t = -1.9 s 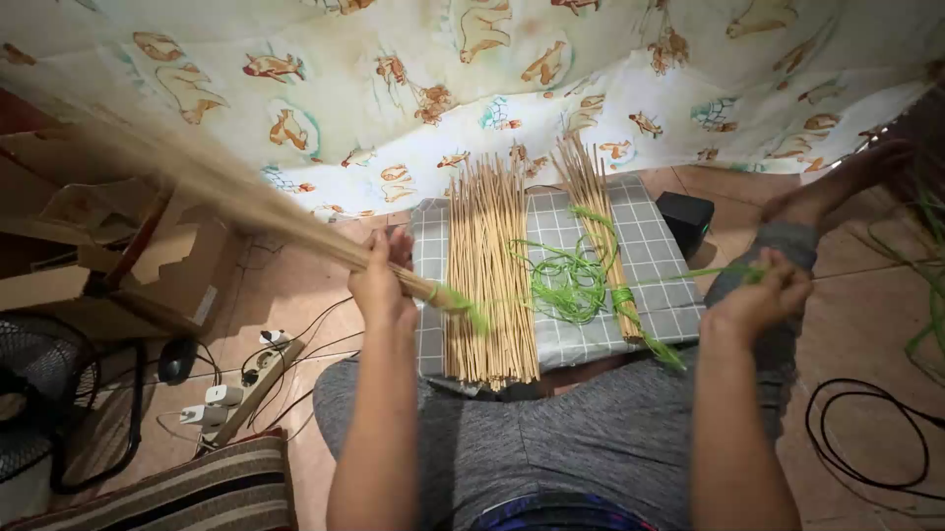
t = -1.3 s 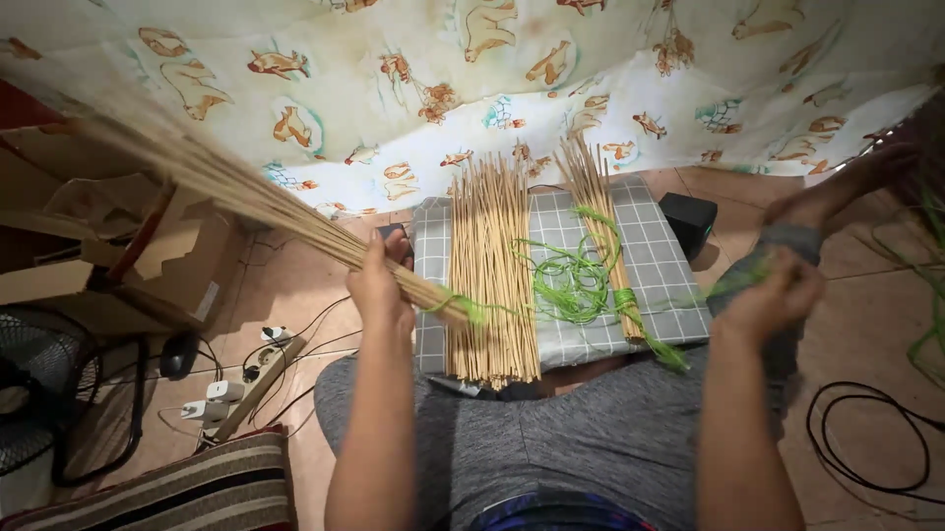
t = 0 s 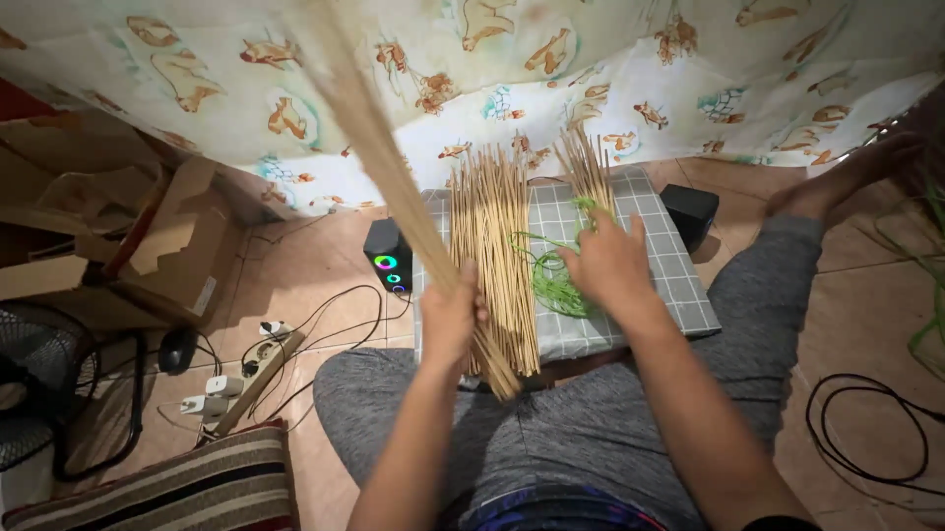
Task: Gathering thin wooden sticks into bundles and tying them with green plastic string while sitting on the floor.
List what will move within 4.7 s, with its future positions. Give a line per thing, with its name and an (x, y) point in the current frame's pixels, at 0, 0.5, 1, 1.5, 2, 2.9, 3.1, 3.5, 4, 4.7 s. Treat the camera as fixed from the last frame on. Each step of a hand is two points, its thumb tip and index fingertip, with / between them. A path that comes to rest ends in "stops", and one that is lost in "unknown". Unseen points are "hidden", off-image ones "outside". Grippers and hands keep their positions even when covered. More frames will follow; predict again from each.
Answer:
bundle of thin wooden sticks: (406, 199) (443, 264) (435, 265) (448, 260) (444, 261) hidden hidden hidden hidden hidden
bundle of thin wooden sticks: (596, 209) (596, 209) (596, 209) (596, 209) (596, 209) (596, 209) (614, 236) (635, 226) (694, 217) (559, 233)
green plastic string: (642, 316) (642, 316) (642, 316) (642, 316) (642, 316) (642, 316) (655, 360) (700, 368) (750, 388) hidden
left hand: (472, 261)/(473, 281) (476, 275)/(481, 288) (455, 279)/(419, 256) (461, 274)/(424, 258) (442, 276)/(430, 279) (450, 277)/(435, 272) (450, 276)/(435, 271) (445, 273)/(431, 269) (441, 268)/(424, 262) (572, 424)/(613, 429)
right hand: (560, 251)/(579, 242) (474, 378)/(492, 302) (540, 311)/(543, 276) (567, 289)/(564, 275) (592, 274)/(585, 265) (640, 281)/(649, 268) (607, 285)/(625, 270) (639, 295)/(658, 269) (679, 284)/(704, 249) (652, 318)/(628, 271)

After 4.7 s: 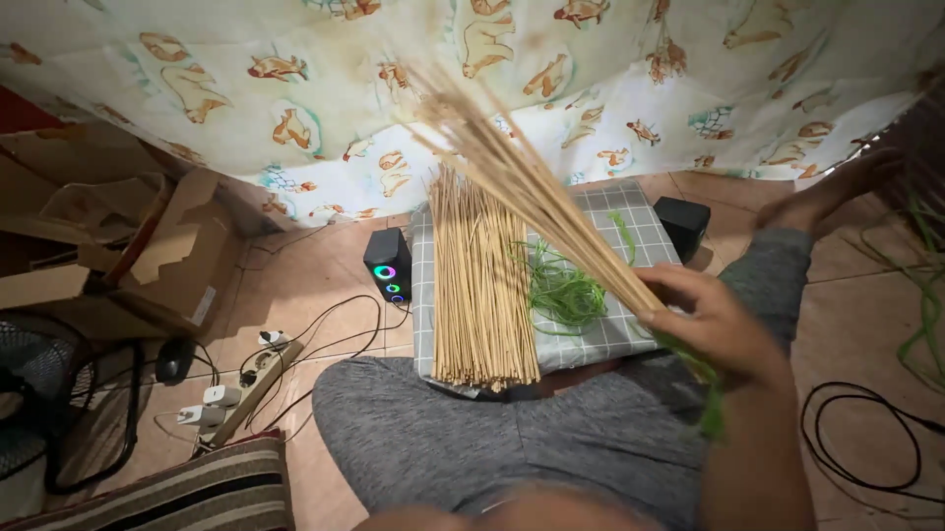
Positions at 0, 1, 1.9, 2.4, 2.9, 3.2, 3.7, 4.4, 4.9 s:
bundle of thin wooden sticks: (561, 221) (403, 184) (276, 267) (286, 254) (305, 249) (299, 211) (268, 260) (272, 276) (234, 286)
green plastic string: (697, 372) (569, 316) (491, 265) (526, 271) (513, 275) (516, 302) (565, 291) (604, 309) (638, 322)
left hand: (571, 414)/(609, 420) (491, 231)/(490, 233) (371, 224)/(377, 209) (402, 229)/(400, 233) (367, 230)/(384, 222) (412, 235)/(422, 234) (368, 246)/(375, 245) (357, 262)/(369, 262) (313, 268)/(325, 261)
right hand: (646, 324)/(623, 279) (543, 298)/(523, 262) (498, 334)/(493, 345) (598, 293)/(589, 312) (516, 309)/(523, 271) (559, 297)/(552, 303) (658, 247)/(647, 274) (761, 272)/(754, 269) (864, 321)/(860, 307)

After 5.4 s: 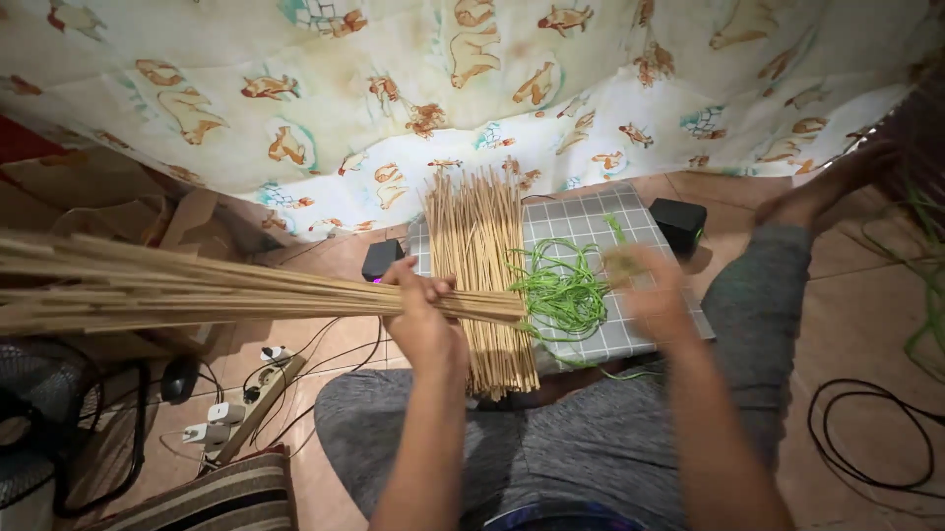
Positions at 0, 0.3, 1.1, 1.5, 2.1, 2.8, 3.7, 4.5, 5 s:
bundle of thin wooden sticks: (281, 292) (383, 222) (484, 292) (500, 290) (487, 268) (494, 270) hidden hidden hidden
green plastic string: (591, 302) (572, 308) (578, 277) hidden hidden hidden hidden hidden hidden
left hand: (394, 262)/(409, 260) (465, 273)/(466, 274) (518, 303)/(527, 307) (509, 288)/(516, 301) (489, 270)/(492, 275) (508, 266)/(478, 261) (507, 286)/(484, 269) (497, 304)/(483, 267) (496, 293)/(485, 267)
right hand: (611, 290)/(612, 256) (529, 334)/(536, 318) (557, 264)/(575, 253) (516, 328)/(536, 291) (501, 296)/(510, 260) (504, 303)/(502, 282) (527, 304)/(518, 289) (490, 286)/(486, 273) (510, 299)/(488, 282)

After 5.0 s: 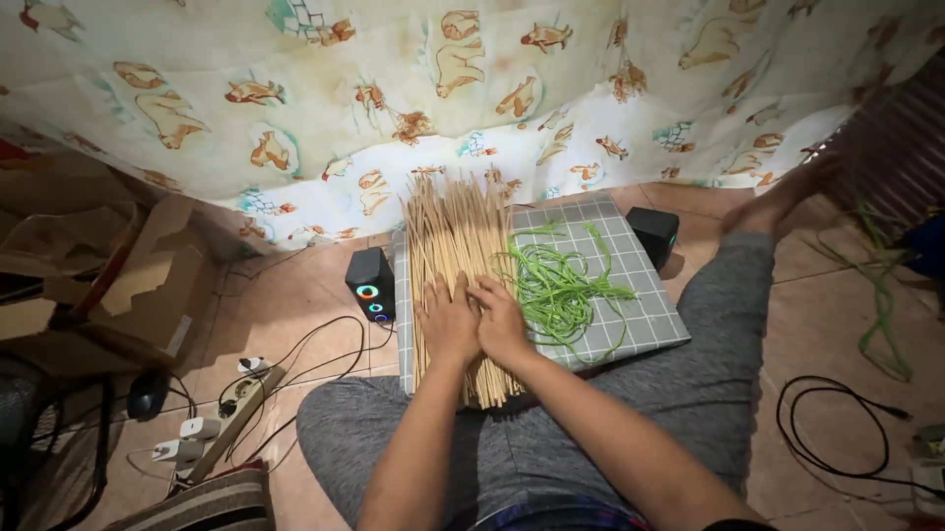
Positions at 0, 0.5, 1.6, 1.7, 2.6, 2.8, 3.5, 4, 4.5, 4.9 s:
tangle of green plastic strings: (561, 285) (561, 285) (561, 285) (561, 285) (561, 285) (559, 284) (568, 282) (591, 268) (589, 266) (582, 269)
right hand: (488, 306)/(466, 290) (489, 308)/(473, 295) (491, 307)/(473, 294) (492, 308)/(473, 295) (492, 299)/(483, 281) (523, 280)/(539, 256) (522, 298)/(539, 255) (559, 286)/(565, 260) stops

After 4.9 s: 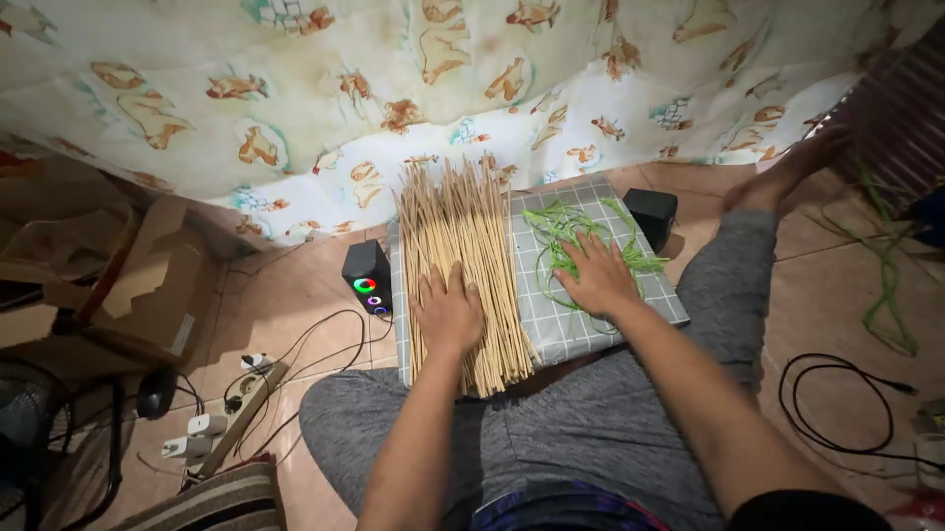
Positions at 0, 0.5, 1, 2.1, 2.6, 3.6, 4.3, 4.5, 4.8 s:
left hand: (471, 286)/(456, 266) (472, 287)/(457, 268) (473, 290)/(457, 270) (473, 288)/(458, 268) (462, 292)/(447, 272) (432, 277)/(425, 261) (425, 291)/(414, 297) (421, 291)/(418, 295) (431, 290)/(417, 291)
right hand: (557, 271)/(564, 245) (558, 276)/(565, 247) (558, 274)/(565, 248) (558, 281)/(566, 253) (550, 281)/(556, 252) (581, 248)/(578, 238) (540, 334)/(537, 329) (547, 325)/(541, 324) (546, 324)/(542, 324)

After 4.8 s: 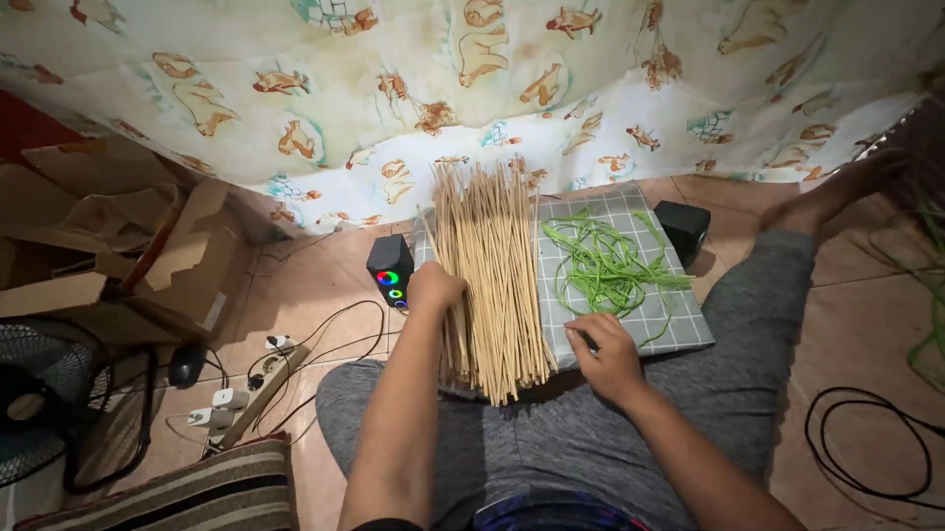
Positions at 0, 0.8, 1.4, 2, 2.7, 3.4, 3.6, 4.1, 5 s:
bundle of thin wooden sticks: hidden (446, 277) (444, 277) (444, 281) (435, 277) (380, 191) (399, 191) (574, 230) (387, 186)
left hand: (455, 285)/(442, 285) (452, 284)/(439, 278) (455, 279)/(444, 276) (460, 283)/(449, 285) (449, 272)/(448, 280) (427, 235)/(415, 248) (433, 257)/(427, 271) (525, 318)/(532, 284) (428, 265)/(433, 256)
right hand: (569, 328)/(565, 328) (570, 329)/(564, 331) (572, 329)/(566, 331) (569, 332)/(565, 332) (569, 331)/(563, 332) (569, 334)/(565, 333) (568, 334)/(566, 330) (553, 316)/(618, 214) (526, 334)/(531, 302)

